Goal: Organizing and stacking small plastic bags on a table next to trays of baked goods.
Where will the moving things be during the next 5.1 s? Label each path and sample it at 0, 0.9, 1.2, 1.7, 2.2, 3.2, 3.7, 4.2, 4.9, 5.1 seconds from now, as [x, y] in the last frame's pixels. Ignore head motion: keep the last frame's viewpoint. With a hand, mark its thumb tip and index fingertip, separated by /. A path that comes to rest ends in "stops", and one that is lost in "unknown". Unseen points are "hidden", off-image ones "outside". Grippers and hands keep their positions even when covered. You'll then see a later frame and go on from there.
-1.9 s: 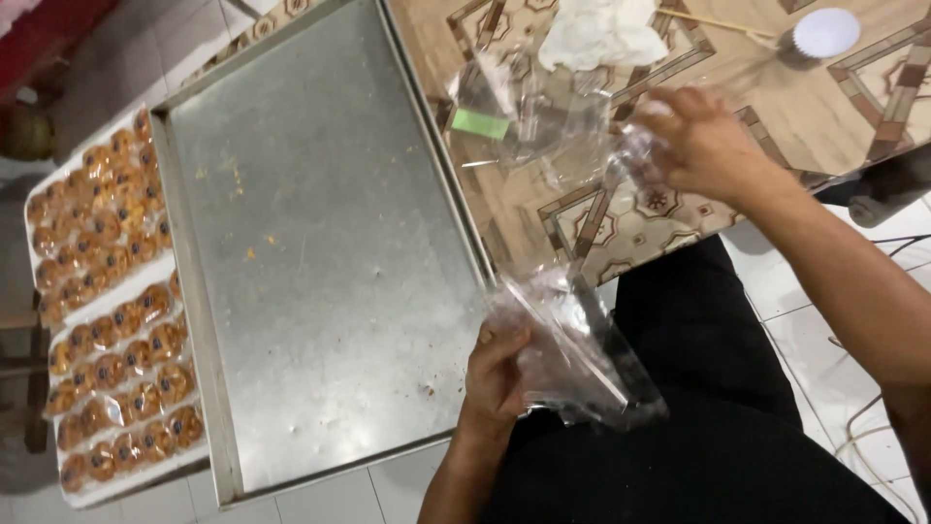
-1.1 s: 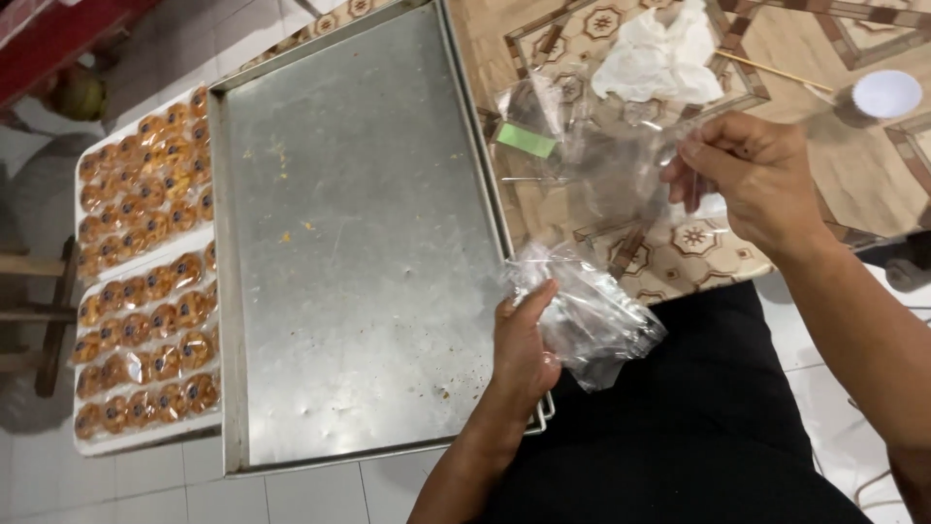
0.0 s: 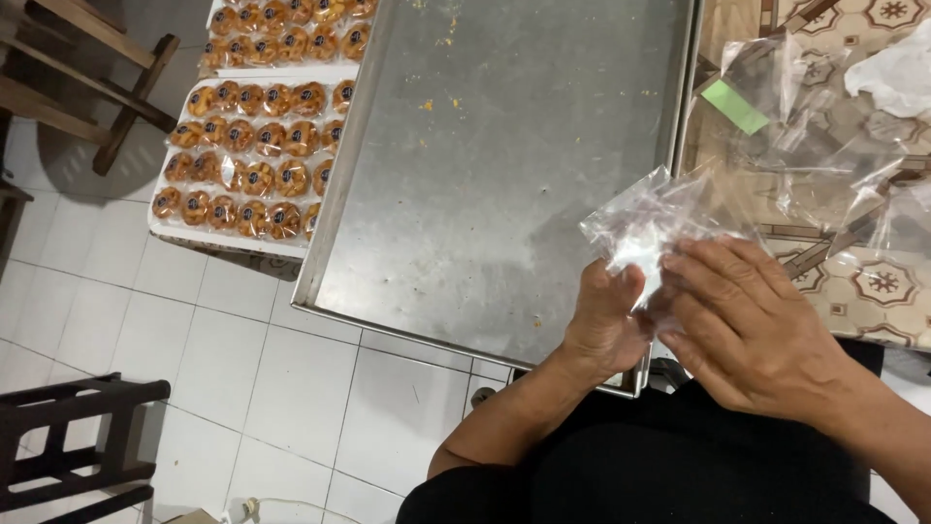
stack of clear plastic bags: [662, 240] [684, 261] [674, 255] [682, 249] [693, 244] [697, 281] [691, 283] [693, 283] [684, 282] [684, 275]
left hand: [648, 271]/[664, 253] [654, 262]/[666, 255] [652, 262]/[667, 250] [655, 272]/[660, 249] [680, 283]/[706, 271] [673, 288]/[707, 286] [674, 278]/[696, 278] [668, 290]/[674, 292] [681, 276]/[682, 285] [677, 273]/[659, 309]
right hand: [659, 337]/[664, 296] [778, 279]/[799, 243] [725, 301]/[741, 274] [718, 299]/[732, 304] [702, 300]/[716, 295] [706, 307]/[718, 286] [744, 288]/[758, 270] [821, 294]/[809, 279] [777, 251]/[800, 211] [784, 255]/[811, 221]

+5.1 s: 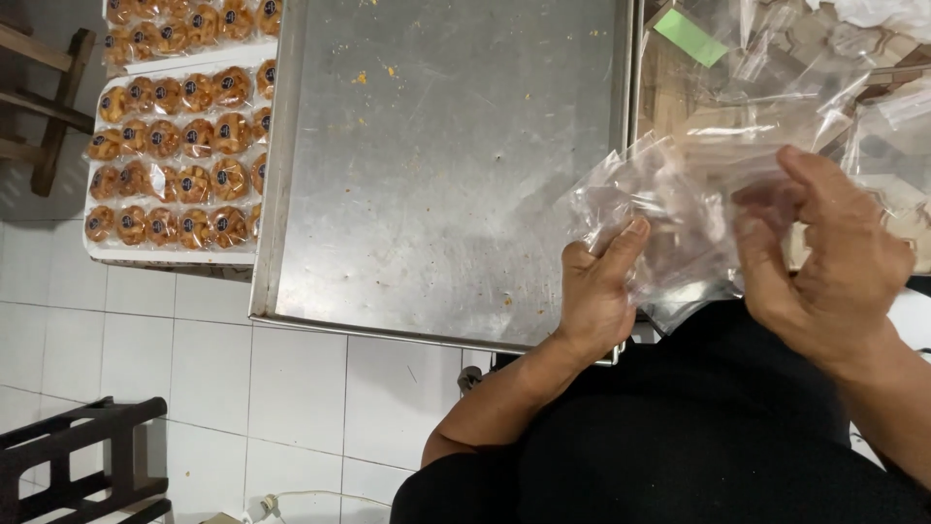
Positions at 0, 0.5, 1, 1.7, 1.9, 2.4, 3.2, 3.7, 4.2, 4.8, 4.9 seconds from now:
stack of clear plastic bags: [652, 233] [645, 221] [657, 233] [660, 262] [682, 262] [679, 267] [724, 235] [699, 234] [723, 254] [681, 265] [674, 254]
small clear plastic bag: [896, 134] [896, 134] [896, 134] [896, 134] [876, 137] [886, 126] [778, 199] hidden hidden hidden hidden
clear plastic bag with white strip: hidden hidden hidden hidden hidden hidden hidden hidden hidden [791, 204] [812, 202]
left hand: [644, 231]/[628, 273] [665, 230]/[664, 214] [662, 245]/[658, 240] [657, 256]/[613, 255] [679, 253]/[658, 271] [683, 254]/[633, 250] [712, 230]/[726, 237] [696, 236]/[698, 248] [691, 241]/[693, 253] [675, 262]/[650, 272] [667, 248]/[659, 262]
right hand: [755, 199]/[779, 160] [688, 227]/[710, 192] [743, 200]/[732, 201] [888, 161]/[913, 76] [868, 149]/[896, 92] [884, 128]/[902, 87] [772, 275]/[762, 262] [724, 332]/[717, 272] [750, 313]/[783, 218] [814, 238]/[783, 210] [822, 217]/[794, 194]

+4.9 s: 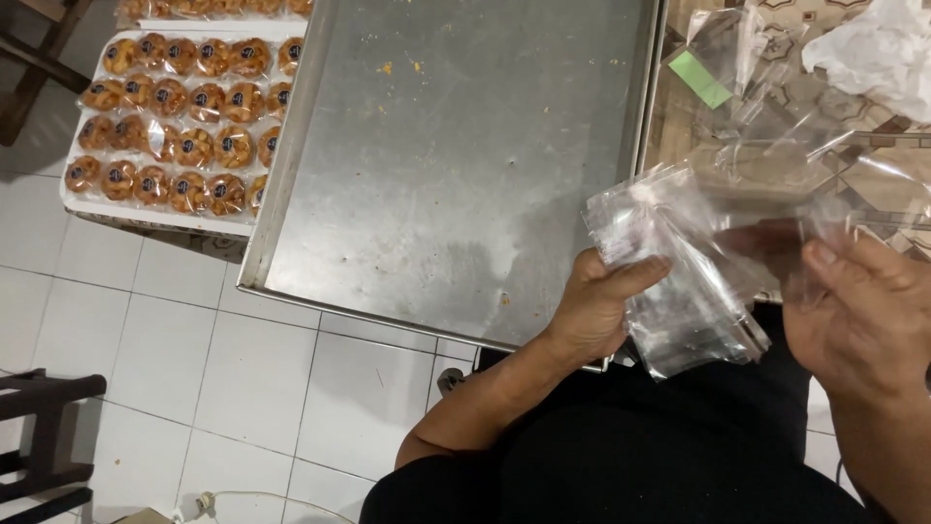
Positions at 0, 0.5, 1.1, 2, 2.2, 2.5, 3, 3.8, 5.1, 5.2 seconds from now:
stack of clear plastic bags: [672, 274] [663, 258] [653, 248] [664, 251] [668, 257] [664, 264] [713, 325] [711, 322] [701, 295] [698, 296]
clear plastic bag with white strip: [800, 240] [827, 220] [806, 164] [805, 173] stops
left hand: [666, 268]/[658, 279] [655, 247]/[655, 256] [646, 247]/[643, 251] [655, 245]/[629, 280] [656, 255]/[650, 264] [669, 263]/[661, 279] [677, 319]/[671, 315] [675, 303]/[681, 294] [683, 262]/[679, 268] [690, 273]/[683, 275]
right hand: [811, 253]/[789, 229] [916, 247]/[847, 207] [829, 166]/[874, 132] [692, 287]/[717, 222] [737, 235]/[750, 205] [736, 248]/[736, 238] [756, 311]/[719, 223] [757, 300]/[750, 224] [757, 290]/[756, 285] [756, 290]/[753, 290]

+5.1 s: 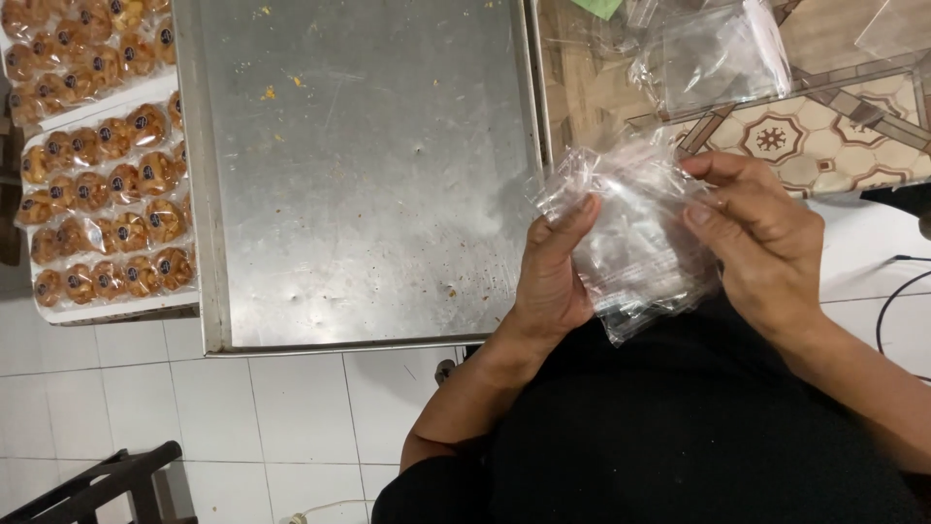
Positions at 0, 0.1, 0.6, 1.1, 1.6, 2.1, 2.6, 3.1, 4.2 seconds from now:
stack of clear plastic bags: [628, 236] [630, 236] [629, 235] [647, 241] [672, 288] [649, 276] [629, 249] [644, 216] [674, 188]
clear plastic bag with white strip: [720, 58] [720, 58] [720, 58] [720, 58] [720, 58] [718, 55] [738, 45] [682, 156] hidden
left hand: [599, 207]/[594, 216] [612, 215]/[604, 222] [641, 230]/[629, 242] [639, 227]/[637, 232] [648, 259]/[649, 245] [624, 239]/[617, 231] [599, 210]/[595, 217] [616, 178]/[616, 181] [628, 182]/[620, 195]
right hand: [688, 212]/[685, 207] [691, 210]/[687, 211] [669, 212]/[684, 194] [697, 214]/[710, 217] [715, 240]/[685, 178] [741, 85]/[788, 20] [774, 31]/[774, 41] [747, 152]/[731, 152] [751, 130]/[763, 98]

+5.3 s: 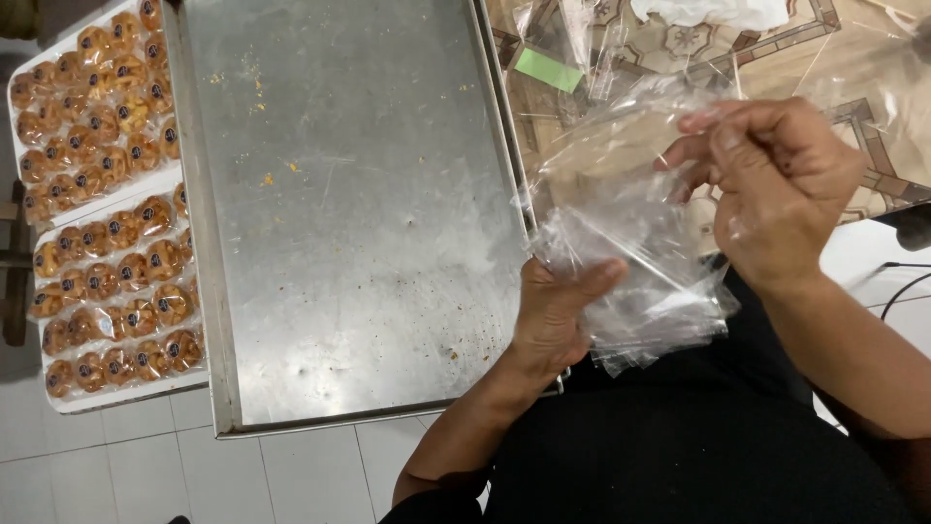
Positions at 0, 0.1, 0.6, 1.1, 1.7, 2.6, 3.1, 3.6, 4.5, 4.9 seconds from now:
stack of clear plastic bags: [637, 279] [645, 273] [626, 271] [653, 224] [661, 214] [624, 179] [608, 164] [771, 125] [665, 216] [658, 223]
thin clear plastic wrapper: [626, 138] [630, 137] [817, 86] [707, 132] outside outside hidden hidden hidden hidden
left hand: [617, 271]/[606, 262] [630, 276]/[624, 268] [615, 257]/[601, 259] [668, 209]/[652, 196] [698, 200]/[570, 176] unknown
right hand: [721, 121]/[711, 138] [727, 121]/[720, 131] [914, 113]/[886, 139] [697, 317]/[709, 281] outside outside outside outside [734, 242]/[726, 161] [713, 236]/[711, 164]

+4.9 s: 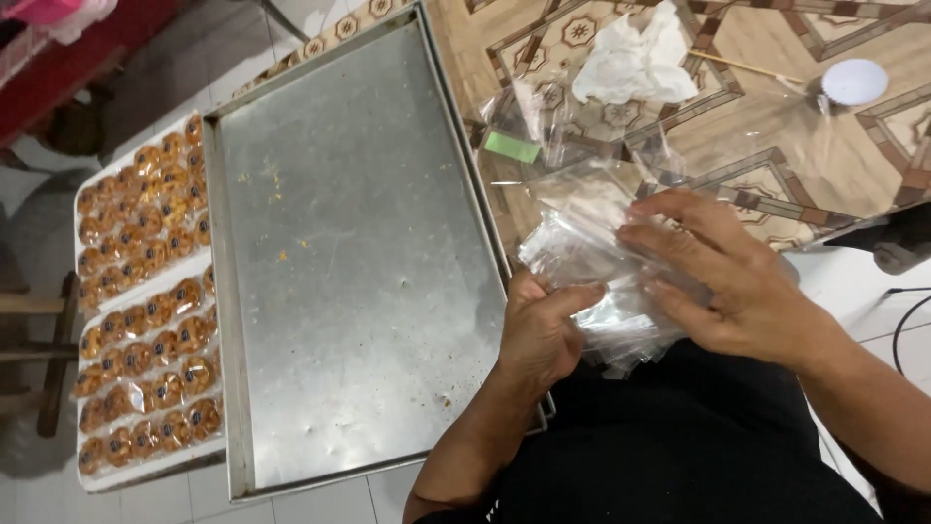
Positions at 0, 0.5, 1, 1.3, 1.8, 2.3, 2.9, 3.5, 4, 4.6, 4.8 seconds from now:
stack of clear plastic bags: [604, 277] [648, 298] [664, 299] [651, 294] [644, 300] [592, 308] [544, 295] [552, 274] [568, 278] [570, 286] [560, 288]
small clear plastic bag: hidden hidden [677, 211] [672, 219] [730, 142] [605, 236] hidden hidden hidden hidden hidden
small clear plastic bag: hidden hidden hidden hidden hidden hidden hidden hidden [585, 229] [604, 231] [621, 207]
left hand: [609, 285]/[595, 268] [629, 284]/[621, 258] [641, 280]/[628, 266] [618, 267]/[619, 268] [549, 239]/[575, 235] [530, 279]/[530, 281] [498, 272]/[500, 270] [532, 262]/[524, 263] [544, 263]/[536, 256] [556, 273]/[548, 276] [548, 280]/[540, 267]
right hand: [648, 283]/[628, 229] [701, 241]/[672, 236] [717, 236]/[700, 235] [707, 228]/[710, 251] [777, 148]/[752, 154] [621, 206]/[621, 223] [594, 196]/[596, 146] [582, 284]/[567, 230] [609, 247]/[601, 233] [620, 233]/[618, 225] [642, 204]/[636, 219]

